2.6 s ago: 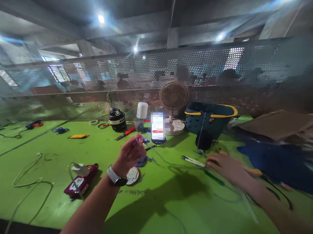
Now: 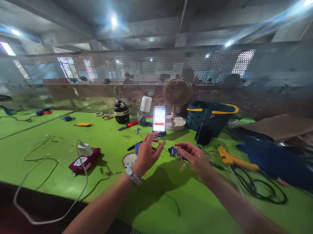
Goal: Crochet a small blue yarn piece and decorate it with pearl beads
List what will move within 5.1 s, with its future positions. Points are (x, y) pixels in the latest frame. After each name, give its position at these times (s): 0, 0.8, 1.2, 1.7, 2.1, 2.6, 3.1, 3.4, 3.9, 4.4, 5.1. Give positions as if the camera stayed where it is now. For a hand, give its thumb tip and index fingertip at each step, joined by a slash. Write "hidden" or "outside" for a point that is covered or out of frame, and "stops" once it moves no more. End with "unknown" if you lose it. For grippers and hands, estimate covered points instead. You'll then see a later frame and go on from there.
small blue crochet piece with pearl loops: (175, 153) (177, 155) (175, 156) (171, 151) (175, 155) (175, 156) (175, 155) (175, 154) (173, 152) (173, 151) (175, 159)
blue crochet flower: (138, 148) (138, 148) (138, 148) (138, 148) (138, 148) (138, 148) (138, 148) (138, 148) (138, 148) (142, 144) (149, 133)
left hand: (166, 145)/(164, 139) (175, 161)/(178, 148) (174, 157)/(176, 148) (171, 152)/(170, 145) (172, 152)/(171, 145) (173, 154)/(171, 146) (171, 152)/(167, 137) (174, 154)/(174, 153) (172, 155)/(175, 152) (144, 148)/(143, 142) (146, 131)/(148, 132)
right hand: (177, 149)/(176, 147) (178, 147)/(178, 144) (179, 146)/(178, 143) (176, 153)/(176, 145) (176, 150)/(174, 150) (174, 155)/(176, 154) (175, 152)/(178, 147) (175, 153)/(179, 147) (174, 151)/(178, 146) (178, 152)/(176, 147) (179, 159)/(175, 157)

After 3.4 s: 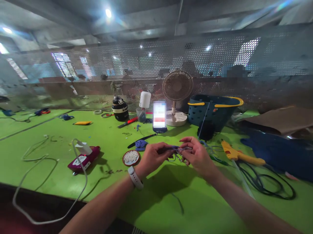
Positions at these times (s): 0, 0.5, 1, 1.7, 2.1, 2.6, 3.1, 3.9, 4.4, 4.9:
small blue crochet piece with pearl loops: (177, 151) (174, 149) (174, 147) (177, 156) (186, 156) (186, 156) (186, 156) (183, 163) (180, 143) (178, 143)
blue crochet flower: (141, 145) (141, 145) (141, 140) (149, 128) (168, 138) (174, 147) (175, 151) (164, 142) (170, 142) (170, 142)
left hand: (176, 151)/(175, 149) (173, 152)/(177, 149) (144, 145)/(143, 139) (145, 128)/(148, 129) (166, 136)/(168, 137) (175, 149)/(172, 151) (175, 157)/(175, 154) (162, 142)/(161, 143) (168, 144)/(168, 145) (167, 145)/(168, 144)
right hand: (176, 149)/(180, 142) (176, 147)/(180, 141) (179, 148)/(178, 143) (181, 155)/(176, 153) (185, 152)/(180, 151) (178, 150)/(182, 156) (181, 155)/(185, 162) (184, 173)/(181, 165) (178, 146)/(177, 150) (179, 145)/(177, 151)

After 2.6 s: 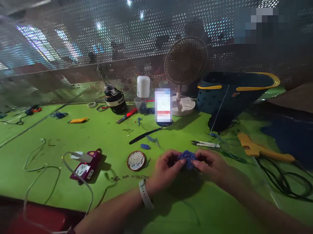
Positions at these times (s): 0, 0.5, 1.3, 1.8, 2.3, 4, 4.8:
small blue crochet piece with pearl loops: (202, 167) (202, 167) (195, 166) (192, 147) (190, 148) hidden (190, 145)
blue crochet flower: (187, 160) (188, 162) (172, 146) (181, 151) stops
left hand: (188, 159)/(183, 157) (187, 166)/(186, 161) (169, 145)/(167, 143) (178, 151)/(177, 148) (176, 151)/(177, 148) (180, 156)/(179, 159) (178, 153)/(178, 156)
right hand: (191, 158)/(195, 165) (194, 162)/(199, 171) (196, 176)/(192, 166) (190, 151)/(187, 152) (191, 149)/(188, 154) unknown

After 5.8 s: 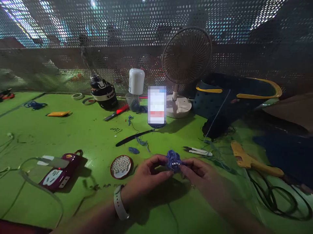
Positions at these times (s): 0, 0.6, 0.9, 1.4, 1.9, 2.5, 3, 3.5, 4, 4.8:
small blue crochet piece with pearl loops: (175, 164) (170, 169) (177, 173) (178, 174) (182, 169) (178, 177) (176, 173) (177, 176) (178, 174) (176, 166)
blue crochet flower: (173, 157) (169, 160) (170, 169) (172, 167) (171, 166) (174, 180) (173, 172) (171, 171) (171, 170) (164, 153)
left hand: (172, 173)/(171, 162) (167, 170)/(166, 162) (171, 179)/(170, 166) (171, 180)/(171, 171) (165, 176)/(172, 177) (177, 195)/(179, 177) (173, 186)/(172, 180) (170, 183)/(171, 179) (175, 181)/(168, 176) (164, 166)/(168, 163)
right hand: (179, 166)/(177, 167) (177, 176)/(174, 172) (192, 166)/(186, 162) (190, 177)/(188, 174) (190, 170)/(192, 164) (184, 171)/(180, 163) (181, 176)/(180, 164) (182, 179)/(176, 168) (181, 178)/(176, 165) (186, 164)/(178, 163)

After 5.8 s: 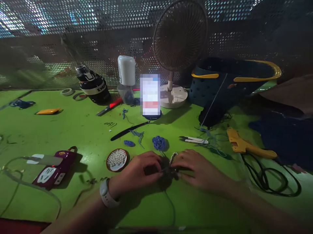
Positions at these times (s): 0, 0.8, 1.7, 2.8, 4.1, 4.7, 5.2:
small blue crochet piece with pearl loops: (169, 170) (168, 173) (172, 172) (176, 172) (169, 158) (176, 161) (174, 165)
left hand: (163, 175)/(163, 175) (156, 164)/(154, 166) (164, 147)/(162, 153) (171, 175)/(175, 156) (164, 169)/(172, 160) (174, 161)/(174, 159) (173, 162)/(173, 162)
right hand: (178, 172)/(173, 168) (176, 182)/(177, 181) (176, 172)/(175, 177) (180, 160)/(182, 162) (177, 162)/(171, 158) (182, 155)/(180, 151) (189, 152)/(185, 149)

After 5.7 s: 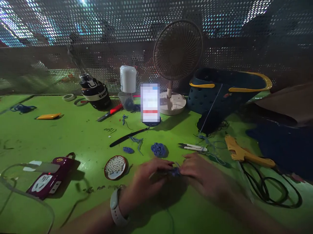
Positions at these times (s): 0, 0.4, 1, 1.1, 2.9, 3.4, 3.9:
small blue crochet piece with pearl loops: (175, 172) (176, 178) (172, 172) (172, 172) (161, 160) (162, 159) (163, 158)
left hand: (170, 177)/(173, 169) (164, 178)/(169, 183) (173, 174)/(170, 165) (172, 173)/(169, 167) (163, 158)/(160, 151) (161, 158)/(160, 150) (161, 158)/(160, 153)
right hand: (181, 176)/(176, 175) (194, 185)/(183, 188) (175, 175)/(175, 171) (176, 174)/(175, 168) unknown

